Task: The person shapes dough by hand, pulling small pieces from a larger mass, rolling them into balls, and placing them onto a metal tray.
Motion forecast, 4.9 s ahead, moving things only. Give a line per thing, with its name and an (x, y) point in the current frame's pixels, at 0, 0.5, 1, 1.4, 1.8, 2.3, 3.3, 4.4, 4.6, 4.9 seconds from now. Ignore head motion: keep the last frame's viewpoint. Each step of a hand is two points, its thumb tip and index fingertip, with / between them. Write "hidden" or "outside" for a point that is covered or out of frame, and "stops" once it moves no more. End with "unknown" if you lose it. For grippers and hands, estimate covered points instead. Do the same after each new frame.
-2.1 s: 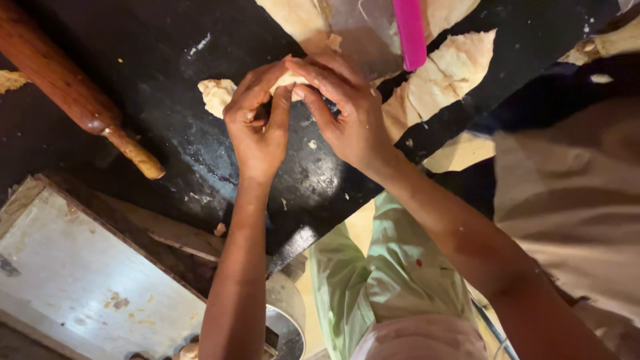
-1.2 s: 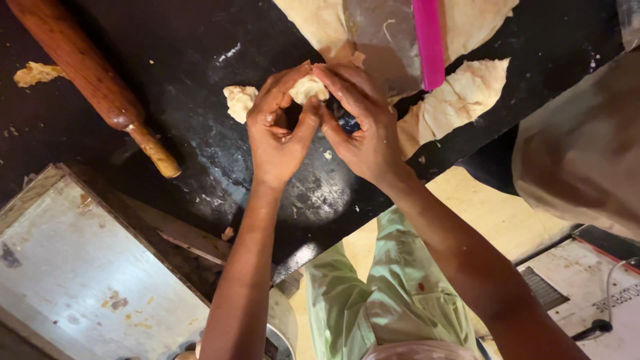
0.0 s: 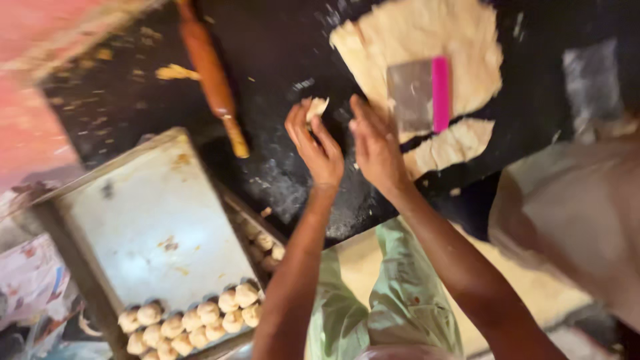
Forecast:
strip of dough: (450, 146) (450, 146) (450, 146) (450, 146) (450, 146) (450, 146) (458, 112) (500, 106) (487, 106) (487, 106)
small dough ball: (316, 108) (278, 122) (286, 154) (270, 179) (264, 191) (242, 219) (201, 271) stops
small dough ball: hidden hidden hidden hidden hidden hidden hidden (391, 156) (408, 135) (464, 167)
left hand: (316, 117)/(306, 101) (273, 154)/(264, 140) (273, 196)/(257, 175) (255, 248)/(255, 236) (233, 243)/(231, 211) outside/(123, 322) (259, 280)/(245, 248) (382, 157)/(380, 144) (407, 151)/(396, 122) (468, 169)/(457, 131)
right hand: (353, 128)/(353, 100) (308, 151)/(295, 136) (276, 199)/(270, 190) (261, 232)/(251, 206) (248, 268)/(223, 266) outside (412, 192)/(401, 177) (594, 175)/(638, 137) outside (542, 203)/(517, 192)

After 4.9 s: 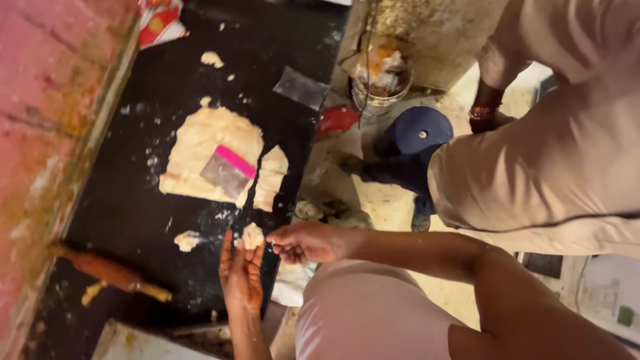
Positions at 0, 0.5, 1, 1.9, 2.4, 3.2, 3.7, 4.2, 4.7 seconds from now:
small dough ball: (251, 237) (248, 239) (251, 270) (224, 303) (218, 313) (209, 329) (214, 358) outside outside
left hand: (244, 242)/(232, 225) (258, 245)/(256, 233) (246, 285)/(236, 281) (210, 348)/(199, 335) (206, 348)/(186, 335) outside/(182, 349) outside outside outside
right hand: (272, 230)/(267, 232) (273, 247)/(259, 246) (239, 273)/(233, 269) (208, 334)/(195, 334) (214, 351)/(197, 359) outside outside outside (246, 227)/(236, 228)

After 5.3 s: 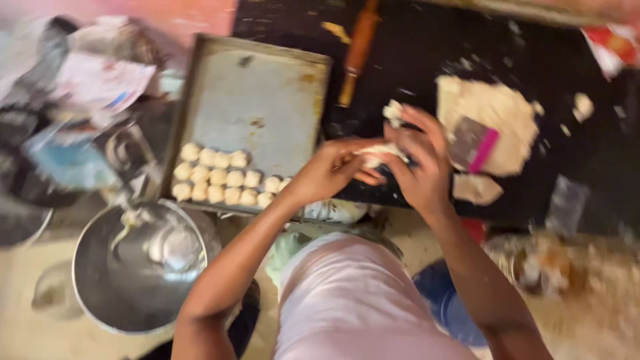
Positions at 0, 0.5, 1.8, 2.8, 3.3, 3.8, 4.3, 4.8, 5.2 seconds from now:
strip of dough: (477, 188) (477, 188) (477, 188) (477, 188) (477, 188) (477, 188) (477, 188) (477, 188) (481, 173)
small dough ball: (380, 153) (372, 151) (278, 156) (269, 156) stops
small dough ball: hidden hidden hidden (389, 153) (379, 149) (386, 151) (348, 167) (268, 158) (276, 159)
left hand: (361, 160)/(380, 139) (374, 158)/(377, 147) (280, 165)/(277, 156) (384, 156)/(385, 133) (377, 167)/(381, 151) (379, 153)/(377, 147) (343, 174)/(355, 151) (269, 164)/(268, 147) (317, 156)/(315, 130)
right hand: (384, 153)/(391, 130) (401, 178)/(410, 145) (360, 158)/(357, 144) (396, 156)/(396, 145) (389, 157)/(388, 138) (395, 162)/(396, 134) (351, 169)/(347, 144) (299, 155)/(287, 142) (460, 176)/(466, 175)

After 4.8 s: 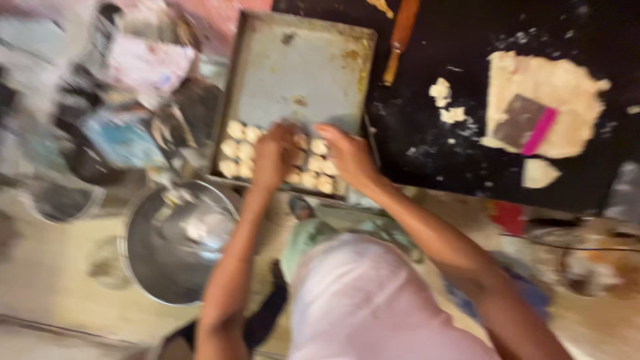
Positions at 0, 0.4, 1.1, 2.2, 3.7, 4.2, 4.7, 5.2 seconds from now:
dough scraper with pink handle: (525, 124) (525, 124) (525, 124) (544, 97) (524, 93) stops
strip of dough: (539, 173) (520, 164) (458, 143) hidden hidden hidden hidden hidden
small dough ball: (298, 141) (306, 141) (320, 142) stops
small dough ball: hidden hidden hidden (470, 139) (494, 101) (471, 126) (347, 119) (425, 120)
left hand: (299, 146)/(299, 129) (351, 140)/(351, 113) (421, 145)/(423, 140) (428, 147)/(428, 136) (412, 117)/(411, 99) (410, 131)/(423, 113) (317, 126)/(316, 98) (341, 144)/(352, 120)
right hand: (334, 138)/(322, 124) (493, 165)/(500, 164) (449, 155)/(446, 135) (508, 113)/(529, 100) (431, 141)/(434, 123) (431, 131)/(437, 106) (349, 143)/(336, 127) (423, 151)/(425, 136)

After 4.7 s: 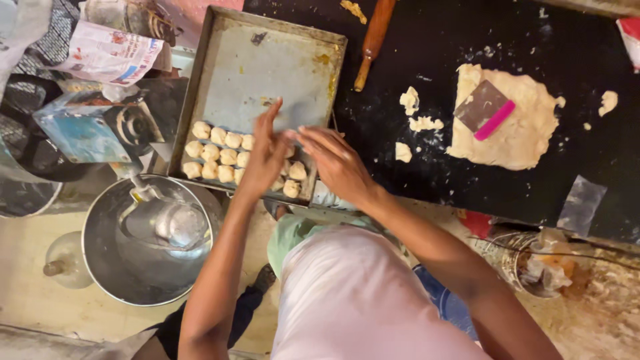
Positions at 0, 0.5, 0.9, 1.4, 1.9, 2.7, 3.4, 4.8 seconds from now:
small dough ball: (288, 138) (305, 146) (317, 151) stops
small dough ball: (403, 152) (403, 152) (438, 129) (422, 128) (415, 137) (402, 128) (360, 121) (225, 113)
small dough scrap: (425, 124) (425, 124) (468, 129) hidden hidden hidden hidden hidden
left hand: (285, 138)/(284, 110) (309, 156)/(320, 133) (433, 133)/(438, 121) (422, 136)/(424, 111) (410, 134)/(414, 111) (404, 143)/(418, 124) (363, 126)/(366, 108) (175, 133)/(168, 117)
right hand: (315, 156)/(301, 140) (392, 165)/(394, 150) (467, 134)/(474, 120) (438, 130)/(437, 119) (427, 134)/(425, 125) (420, 135)/(419, 116) (378, 129)/(374, 112) (229, 104)/(218, 87)

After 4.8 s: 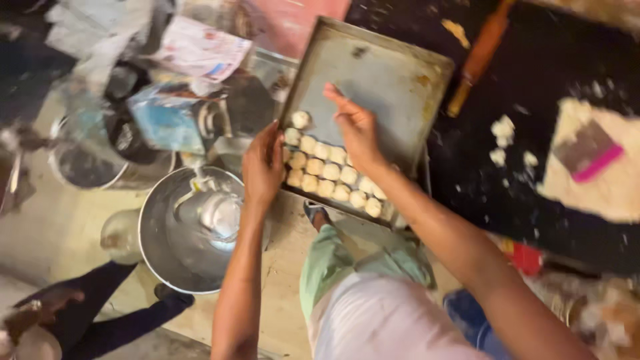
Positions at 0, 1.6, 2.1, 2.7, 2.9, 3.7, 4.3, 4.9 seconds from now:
small dough ball: hidden (561, 145) (529, 197) (504, 156) (537, 164) (500, 145) (564, 187) (529, 196)
left hand: (280, 132)/(277, 116) (496, 178)/(492, 152) (508, 187)/(499, 169) (508, 158)/(507, 150) (527, 171)/(535, 158) (502, 159)/(502, 139) (559, 186)/(571, 175) (525, 200)/(527, 188)
right hand: (334, 112)/(327, 95) (552, 152)/(563, 144) (533, 211)/(533, 188) (514, 162)/(508, 154) (550, 165)/(555, 151) (498, 168)/(501, 163) (567, 203)/(584, 190) (540, 210)/(538, 200)

